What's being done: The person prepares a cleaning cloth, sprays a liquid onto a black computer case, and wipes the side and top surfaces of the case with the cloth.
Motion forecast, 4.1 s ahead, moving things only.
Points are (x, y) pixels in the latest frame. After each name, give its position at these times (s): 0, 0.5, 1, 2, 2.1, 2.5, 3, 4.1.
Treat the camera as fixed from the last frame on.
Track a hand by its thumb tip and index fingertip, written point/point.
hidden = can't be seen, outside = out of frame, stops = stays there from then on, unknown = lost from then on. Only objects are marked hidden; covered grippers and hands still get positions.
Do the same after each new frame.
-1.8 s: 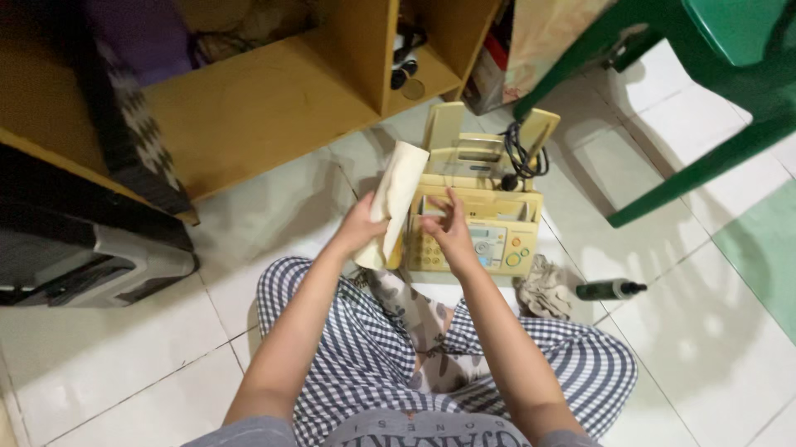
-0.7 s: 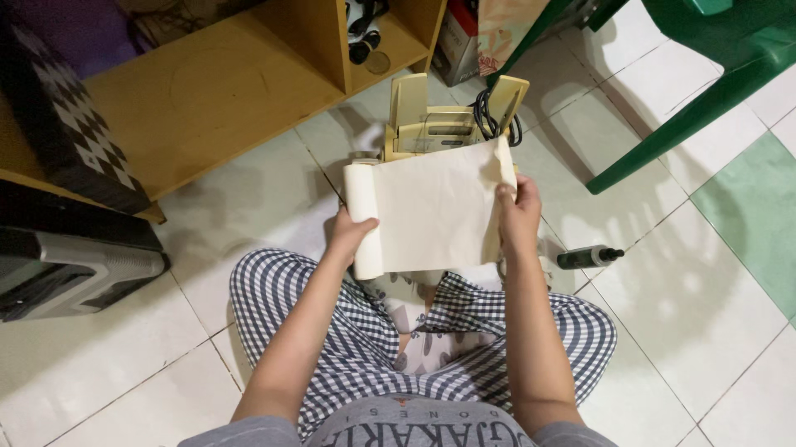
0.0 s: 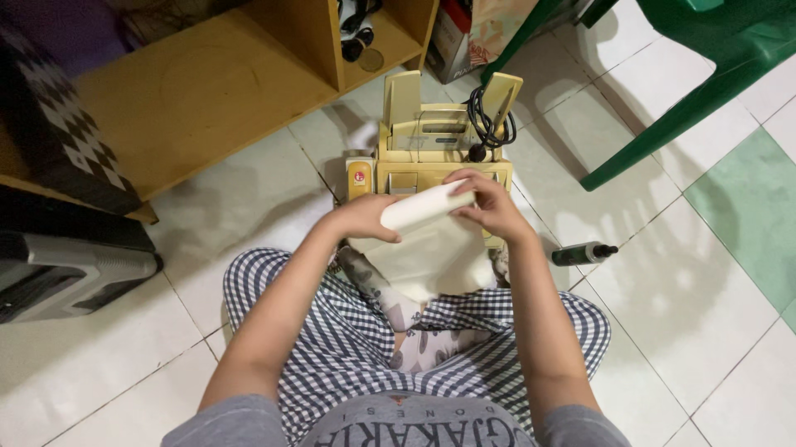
white fax paper roll: (420, 206) (429, 205) (431, 199) (416, 155) (402, 146) (380, 113) (412, 138) (420, 138)
beige fax machine: (429, 176) (429, 176) (429, 176) (429, 176) (429, 176) (429, 176) (429, 176) (487, 163)
left hand: (395, 242)/(414, 201) (396, 240)/(406, 208) (392, 224)/(399, 193) (384, 187)/(385, 158) (374, 179)/(366, 150) (348, 150)/(341, 120) (378, 157)/(383, 126) (377, 169)/(348, 163)
right hand: (451, 215)/(450, 195) (456, 209)/(460, 181) (472, 207)/(469, 172) (450, 166)/(447, 133) (436, 161)/(438, 120) (460, 139)/(459, 130) (466, 156)/(450, 144) (502, 159)/(521, 140)

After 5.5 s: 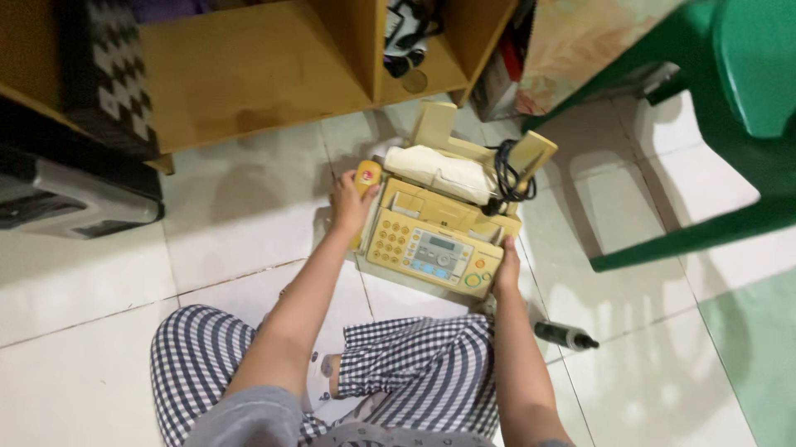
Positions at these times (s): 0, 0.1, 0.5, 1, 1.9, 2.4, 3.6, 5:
beige fax machine: (435, 227) (434, 229) (435, 227) (429, 234) (268, 127) (254, 71) (239, 42) (239, 42)
black computer case: (68, 180) (68, 180) (68, 180) (68, 180) (68, 180) (68, 180) (68, 180) outside
left hand: (377, 187)/(353, 173) (376, 190)/(352, 174) (363, 187)/(363, 180) (350, 216)/(345, 203) (166, 148)/(173, 140) (156, 87)/(189, 93) outside outside
right hand: (512, 237)/(498, 236) (513, 239)/(497, 237) (505, 245)/(498, 239) (489, 261)/(494, 248) (342, 118)/(345, 116) (329, 53)/(332, 56) outside (0, 276)/(24, 208)

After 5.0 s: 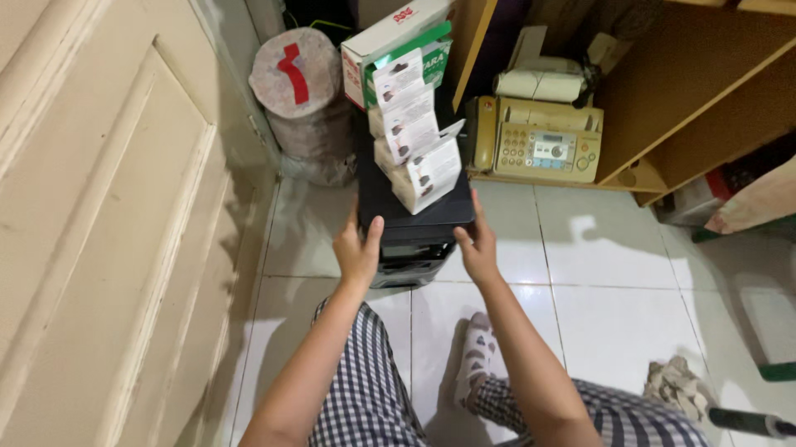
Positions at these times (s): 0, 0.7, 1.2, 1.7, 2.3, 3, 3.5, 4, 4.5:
black computer case: (414, 199) (430, 218) (442, 213) (444, 203) (460, 206) (481, 212) (496, 206) (510, 212) (499, 215)
white and green cardboard boxes: (398, 47) (398, 47) (398, 47) (398, 47) (398, 47) (398, 47) (398, 47) (398, 47) (603, 121)
left hand: (380, 217)/(357, 193) (404, 239)/(418, 209) (457, 251)/(460, 222) (506, 254)/(516, 229) (545, 250)/(560, 230) (421, 200)/(387, 178) (427, 209)/(399, 199) (446, 232)/(424, 204) (535, 214)/(580, 137)
right hand: (456, 226)/(475, 192) (506, 232)/(504, 219) (571, 221)/(538, 216) (502, 286)/(530, 277) (532, 271)/(563, 262) (580, 254)/(626, 250) (615, 240)/(641, 231) (609, 223)/(667, 213) (629, 182)/(674, 154)

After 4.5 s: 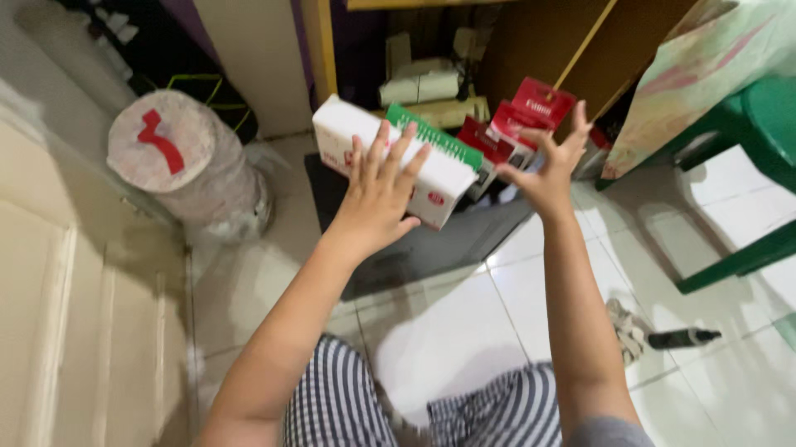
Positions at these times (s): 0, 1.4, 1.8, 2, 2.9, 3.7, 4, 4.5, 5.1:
white and green cardboard boxes: (398, 158) (705, 167) (580, 260) (577, 259) (593, 258) stops
bunch of red and white Canon ink cartridge packs: (516, 137) (723, 198) (613, 268) (620, 264) (618, 281) stops
dark green spray bottle: (680, 338) (680, 338) (680, 338) (680, 338) (674, 339) (584, 266) (554, 218) (499, 228) (472, 238)
left hand: (418, 224)/(427, 148) (689, 192)/(678, 139) (591, 247)/(568, 222) (586, 246)/(566, 225) (667, 311)/(673, 304) (509, 237)/(515, 225) (385, 234)/(355, 212) (368, 257)/(341, 233) (398, 280)/(387, 252)
right hand: (494, 169)/(522, 134) (693, 232)/(690, 242) (601, 269)/(607, 265) (606, 275)/(609, 269) (701, 323)/(730, 330) (593, 238)/(614, 208) (544, 193)/(555, 157) (485, 210)/(490, 174) (458, 232)/(454, 191)

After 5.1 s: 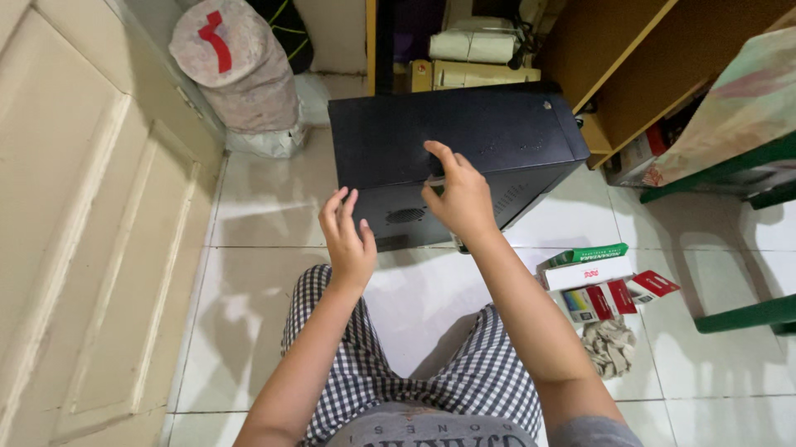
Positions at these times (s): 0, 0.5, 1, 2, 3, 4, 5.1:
dark green spray bottle: (448, 201) (562, 205) (538, 239) (549, 251) (500, 195) hidden (529, 263)
beige cleaning cloth: (608, 346) (608, 346) (608, 346) (608, 346) (608, 346) (608, 346) (616, 154)
left hand: (363, 222)/(354, 191) (425, 221)/(436, 197) (429, 238)/(440, 218) (466, 257)/(480, 246) (409, 205)/(421, 192) (539, 267)/(549, 264) (430, 181)/(438, 172)
right hand: (428, 188)/(429, 145) (550, 174)/(579, 147) (530, 219)/(565, 199) (536, 232)/(568, 219) (474, 175)/(494, 148) (569, 286)/(582, 271) (626, 172)/(635, 143)

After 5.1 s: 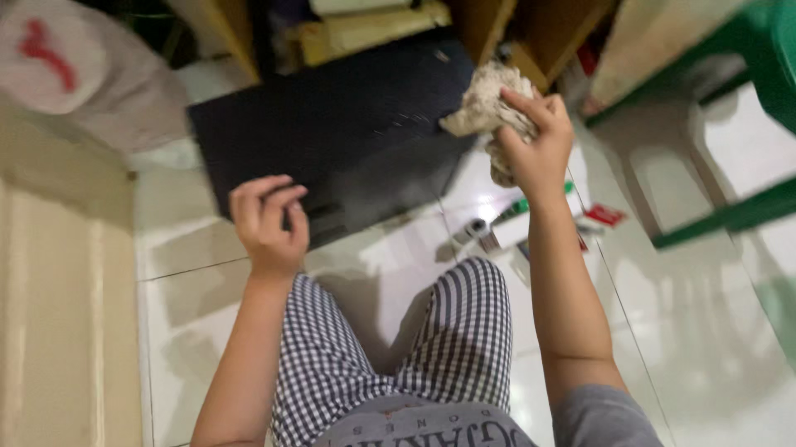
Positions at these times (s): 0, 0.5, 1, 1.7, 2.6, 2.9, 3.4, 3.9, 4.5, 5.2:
black computer case: (336, 137) (352, 155) (345, 151) (340, 151) (318, 150) (327, 163) (320, 157) (319, 172) stops
beige cleaning cloth: (495, 112) (267, 189) (403, 96) (193, 186) (230, 214) (336, 117) (229, 162) (296, 138) (344, 170) (344, 187)
left hand: (292, 202)/(296, 191) (217, 189)/(189, 174) (218, 207)/(194, 186) (155, 241)/(170, 204) (153, 233)/(161, 200) (196, 194)/(168, 178) (195, 190)/(159, 180) (236, 188)/(192, 161) (231, 196)/(231, 184) (311, 235)/(298, 198)
right hand: (508, 130)/(510, 95) (232, 202)/(237, 186) (391, 120)/(405, 97) (184, 192)/(159, 174) (233, 241)/(216, 225) (319, 99)/(323, 84) (212, 146)/(212, 133) (299, 162)/(292, 131) (421, 106)/(423, 117) (377, 195)/(364, 185)

